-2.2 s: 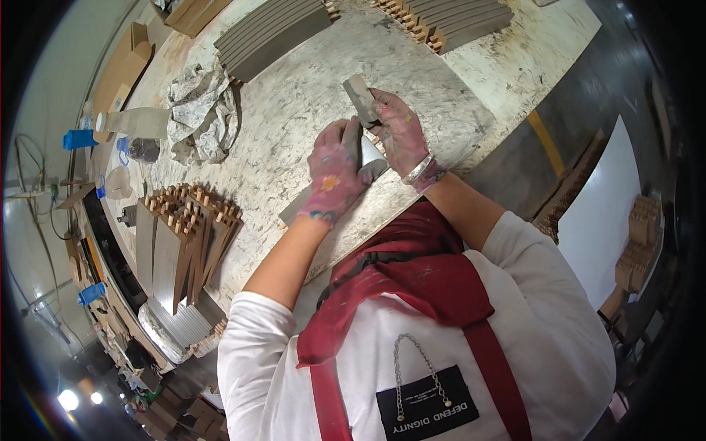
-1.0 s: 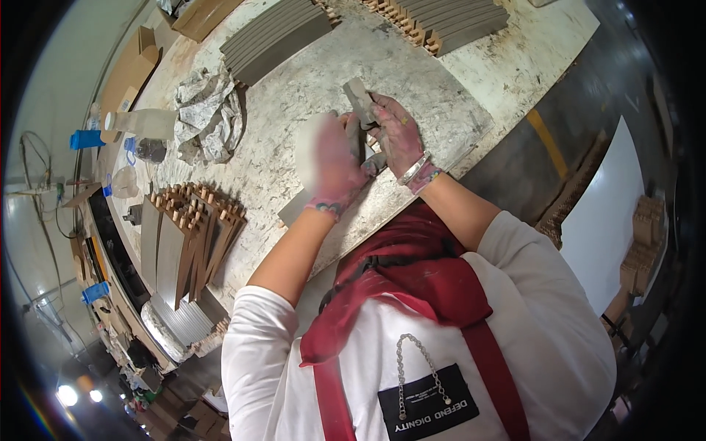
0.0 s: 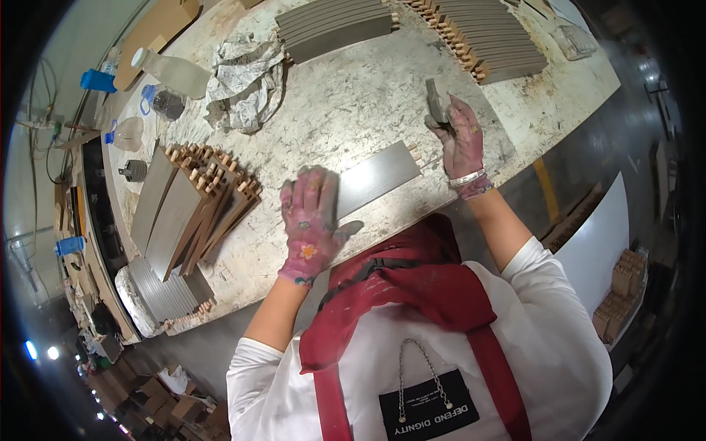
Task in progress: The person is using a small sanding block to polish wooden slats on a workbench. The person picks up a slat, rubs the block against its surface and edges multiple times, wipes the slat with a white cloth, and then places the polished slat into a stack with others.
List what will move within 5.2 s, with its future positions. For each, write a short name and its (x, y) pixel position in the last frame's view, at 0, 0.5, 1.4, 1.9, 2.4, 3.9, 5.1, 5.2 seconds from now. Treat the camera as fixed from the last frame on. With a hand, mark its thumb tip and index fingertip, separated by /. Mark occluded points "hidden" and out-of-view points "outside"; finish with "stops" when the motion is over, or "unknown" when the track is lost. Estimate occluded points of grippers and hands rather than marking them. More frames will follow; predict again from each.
small grey sanding block: (436, 101) (452, 102) (404, 87) (400, 82) (435, 103) (435, 106) (428, 127) (380, 139)
grey wooden slat with dowels: (365, 183) (335, 151) (336, 145) (145, 192) (142, 204) stops
grey wooden slat with dowels: hidden hidden hidden hidden hidden (399, 146) (393, 154) (379, 162)
left hand: (351, 218)/(333, 174) (291, 152)/(298, 145) (356, 164)/(335, 123) (153, 222)/(128, 191) (331, 60)/(311, 14) (395, 174)/(388, 132) (418, 181)/(413, 142) (424, 186)/(419, 155)
right hand: (450, 106)/(440, 95) (475, 113)/(458, 101) (434, 90)/(413, 86) (430, 86)/(410, 76) (461, 109)/(441, 97) (442, 111)/(444, 99) (447, 146)/(436, 121) (400, 149)/(383, 129)

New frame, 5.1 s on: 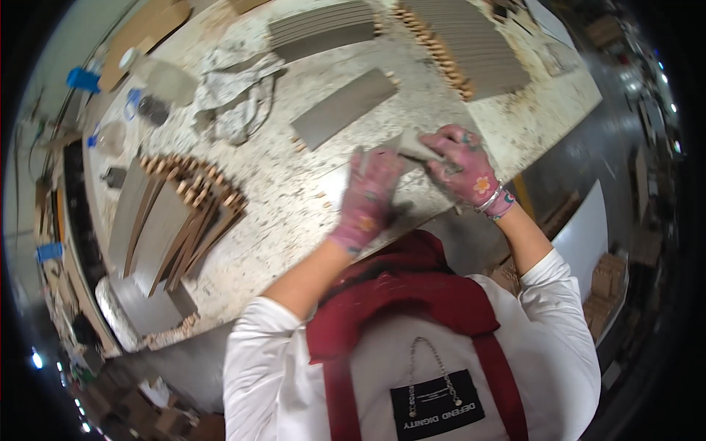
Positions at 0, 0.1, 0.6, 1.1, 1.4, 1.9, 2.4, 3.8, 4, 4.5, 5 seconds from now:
small grey sanding block: (417, 146) (370, 157) (331, 185) (349, 139) (443, 98) (417, 122) (416, 168) (388, 132) (344, 154) (417, 130) (369, 118)
grey wooden slat with dowels: (381, 171) (365, 178) (378, 174) (376, 171) (379, 169) (376, 169) (362, 177) (359, 177) (340, 188) (355, 181) (354, 184)
left hand: (404, 197)/(401, 160) (410, 202)/(405, 172) (418, 205)/(409, 172) (351, 219)/(325, 179) (347, 208)/(339, 181) (378, 202)/(373, 160) (360, 203)/(364, 166) (349, 220)/(330, 182) (334, 219)/(310, 180) (323, 219)/(305, 181) (344, 210)/(330, 170)
right hand: (434, 164)/(425, 141) (389, 167)/(373, 147) (351, 183)/(330, 180) (368, 148)/(367, 122) (450, 106)/(447, 94) (426, 121)/(421, 108) (421, 178)/(422, 158) (394, 140)/(393, 121) (353, 160)/(352, 140) (417, 140)/(413, 124) (379, 128)/(375, 114)

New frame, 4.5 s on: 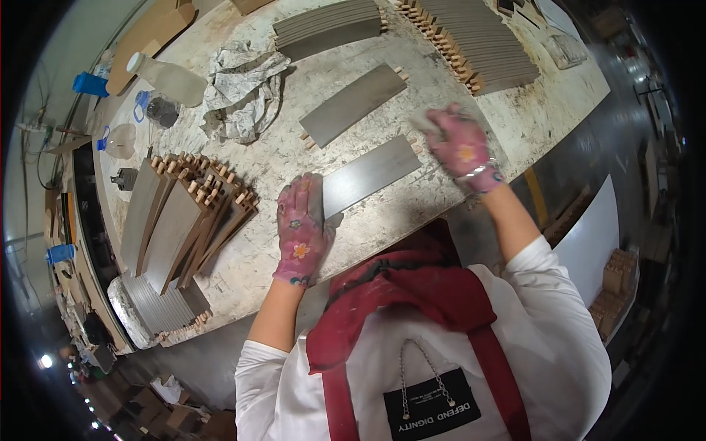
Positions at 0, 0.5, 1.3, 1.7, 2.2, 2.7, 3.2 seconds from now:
small grey sanding block: (426, 125) (378, 114) (422, 120) (424, 100) (403, 96) (348, 189) (455, 111)
grey wooden slat with dowels: (365, 176) (364, 179) (176, 220) (162, 235) stops
grey wooden slat with dowels: (352, 104) (352, 104) (352, 104) (355, 99) (375, 131) stops
left hand: (334, 215)/(315, 178) (354, 206)/(340, 166) (190, 262)/(153, 232) (356, 150)/(341, 110) (369, 162)/(369, 126) (351, 137)/(359, 116) (379, 150)/(374, 118)
right hand: (426, 135)/(422, 119) (388, 123)/(383, 109) (440, 124)/(431, 102) (441, 98)/(435, 89) (408, 106)/(411, 91) (367, 197)/(352, 188) (464, 120)/(464, 97)

